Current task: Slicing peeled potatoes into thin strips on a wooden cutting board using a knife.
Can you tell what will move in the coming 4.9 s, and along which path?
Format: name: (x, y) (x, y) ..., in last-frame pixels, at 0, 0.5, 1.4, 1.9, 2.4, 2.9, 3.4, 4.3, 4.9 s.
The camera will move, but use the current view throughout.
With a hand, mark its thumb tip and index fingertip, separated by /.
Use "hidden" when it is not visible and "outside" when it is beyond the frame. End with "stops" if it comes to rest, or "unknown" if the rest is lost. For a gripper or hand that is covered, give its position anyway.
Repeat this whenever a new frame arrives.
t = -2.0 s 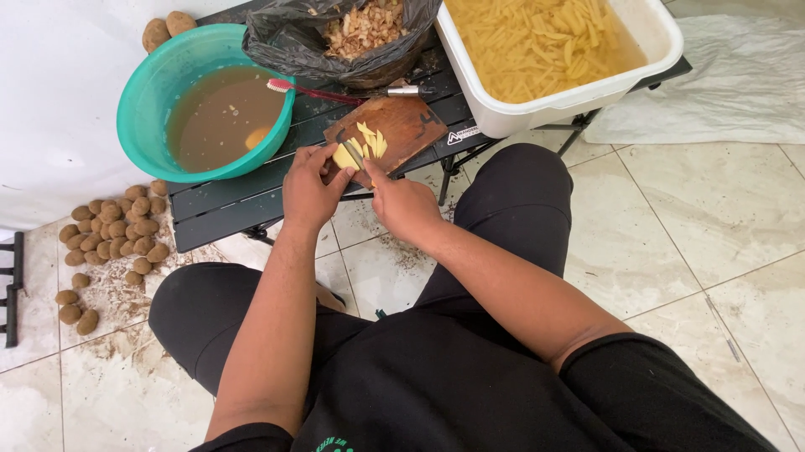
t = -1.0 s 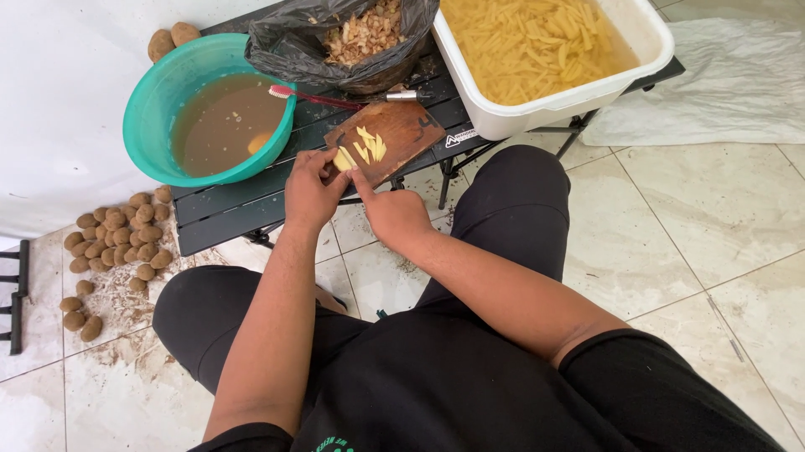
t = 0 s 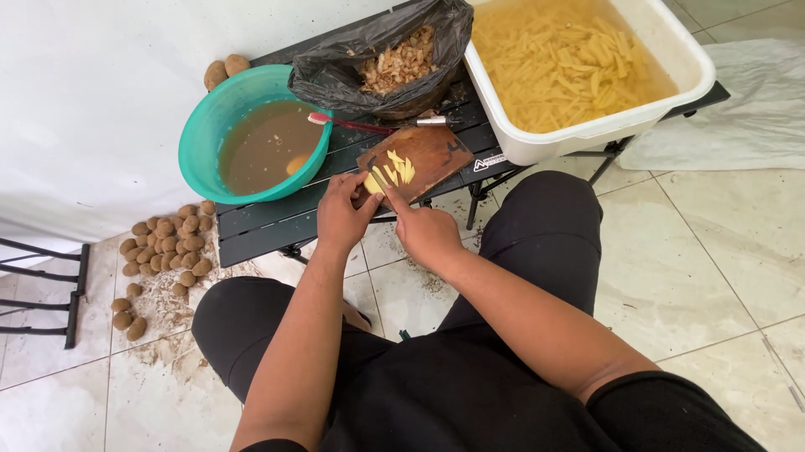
orange-handled knife: (385, 186) (391, 194) (391, 192) (404, 187) (400, 192) (387, 191) (385, 190) (388, 187) (381, 189)

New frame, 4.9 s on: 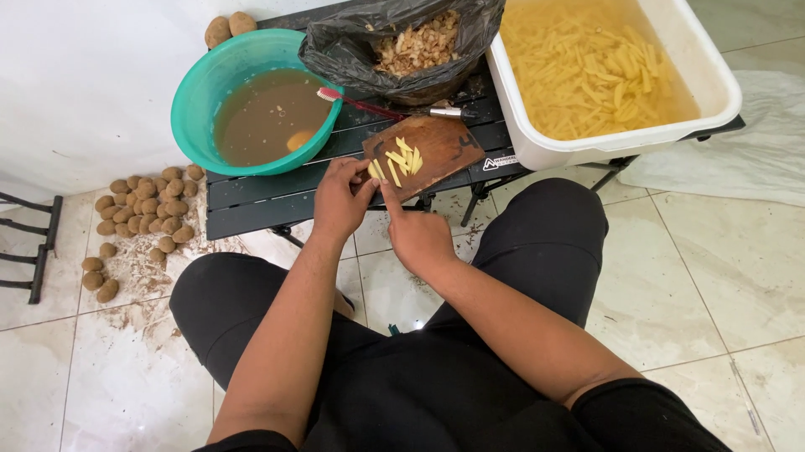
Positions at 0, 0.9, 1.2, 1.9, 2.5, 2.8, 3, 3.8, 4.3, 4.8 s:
left hand: (375, 182)/(368, 164) (375, 183)/(367, 166) (374, 179)/(363, 169) (369, 176)/(366, 170) (365, 181)/(364, 186) (365, 180)/(366, 184) (366, 180)/(366, 184) (363, 170)/(365, 167) stops

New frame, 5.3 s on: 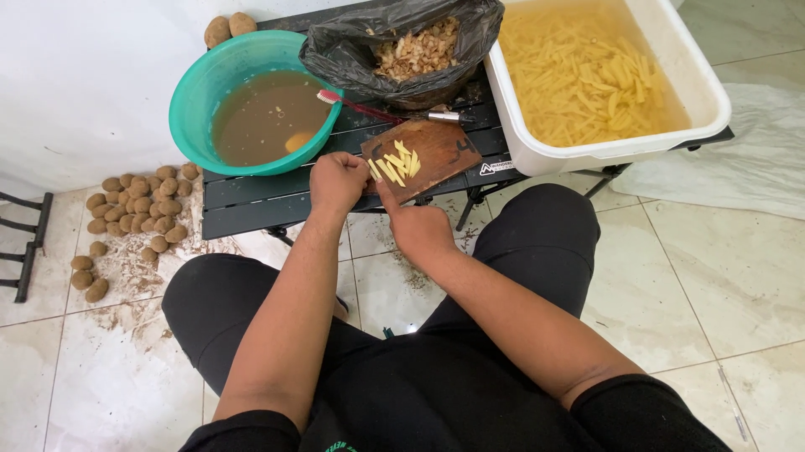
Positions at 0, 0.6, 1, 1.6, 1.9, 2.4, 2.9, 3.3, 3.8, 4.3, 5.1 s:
orange-handled knife: (380, 182) (394, 177) (403, 175) (432, 175) (449, 155) (433, 155) (429, 161) (428, 161) (427, 162) (427, 160) (430, 154)
peeled potato chunk: (298, 142) (298, 142) (298, 142) (298, 142) (298, 142) (298, 142) (298, 142) (298, 142) (298, 142) (307, 137) (318, 131)
left hand: (359, 170)/(364, 170) (365, 178)/(363, 168) (374, 173)/(369, 153) (367, 180)/(373, 156) (374, 182)/(363, 159) (364, 185)/(358, 166) (360, 185)/(355, 165) (359, 187)/(354, 166) (358, 188)/(354, 167) (327, 146)/(322, 130) (300, 132)/(304, 136)
right hand: (396, 213)/(385, 179) (404, 210)/(396, 175) (410, 193)/(405, 166) (439, 186)/(434, 172) (465, 170)/(455, 160) (445, 170)/(437, 155) (435, 182)/(435, 158) (435, 181)/(433, 157) (435, 182)/(433, 158) (437, 179)/(433, 156) (439, 172)/(437, 149)

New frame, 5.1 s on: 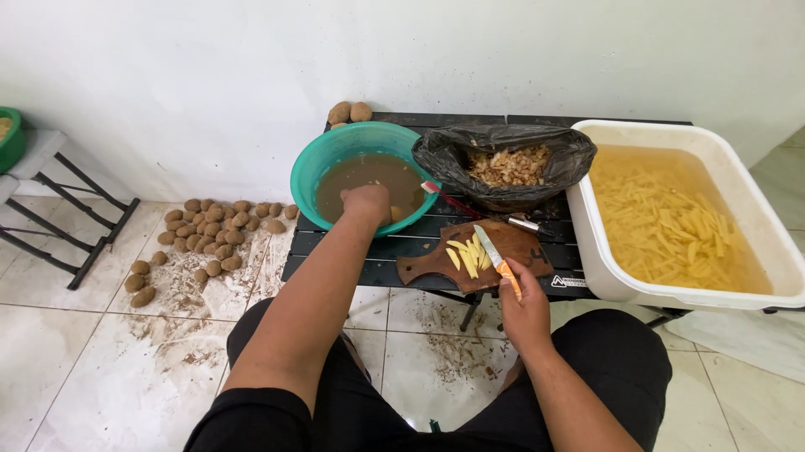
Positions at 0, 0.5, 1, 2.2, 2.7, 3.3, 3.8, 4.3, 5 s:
peeled potato chunk: (395, 212) (404, 200) (410, 207) (409, 210) (408, 210) (401, 206) (391, 194) stops
left hand: (378, 208)/(379, 212) (399, 202)/(390, 202) (413, 214)/(407, 205) (413, 218)/(408, 201) (412, 218)/(408, 203) (404, 214)/(398, 181) (395, 202)/(389, 180) stops

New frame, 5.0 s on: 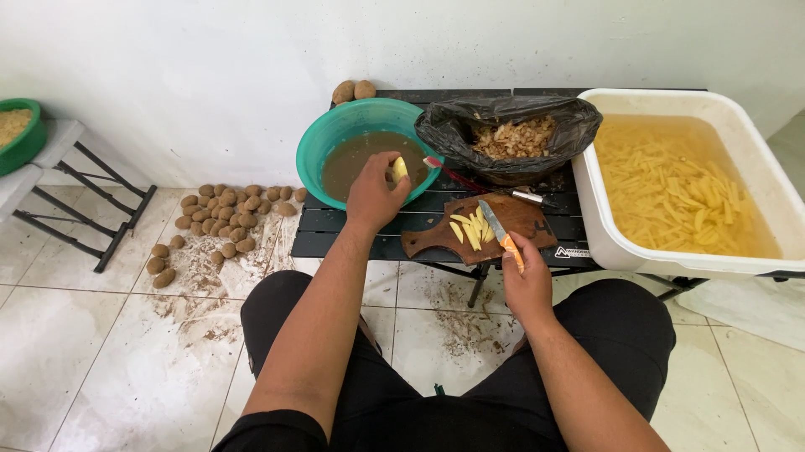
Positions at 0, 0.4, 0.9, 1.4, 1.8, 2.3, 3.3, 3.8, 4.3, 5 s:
orange-handled knife: (502, 235) (502, 235) (501, 236) (501, 236) (503, 238) (449, 250) (479, 247) stops
right hand: (507, 256)/(509, 233) (507, 256)/(509, 234) (506, 256)/(508, 235) (507, 255)/(508, 234) (508, 257)/(510, 235) (461, 279)/(450, 251) (485, 267)/(483, 239) stops

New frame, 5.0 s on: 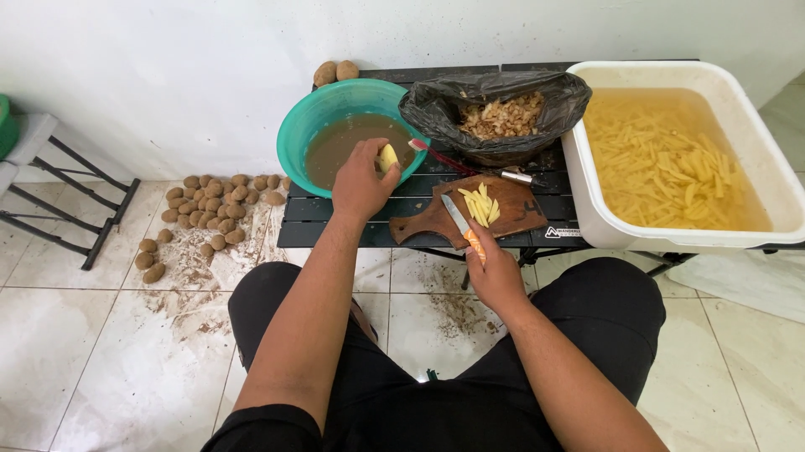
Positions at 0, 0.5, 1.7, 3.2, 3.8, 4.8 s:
peeled potato chunk: (387, 157) (387, 159) (388, 160) (444, 206) stops
left hand: (393, 168)/(384, 143) (394, 169)/(384, 144) (393, 169)/(383, 145) (450, 219)/(444, 186) (450, 221)/(441, 192) (449, 223)/(441, 192)

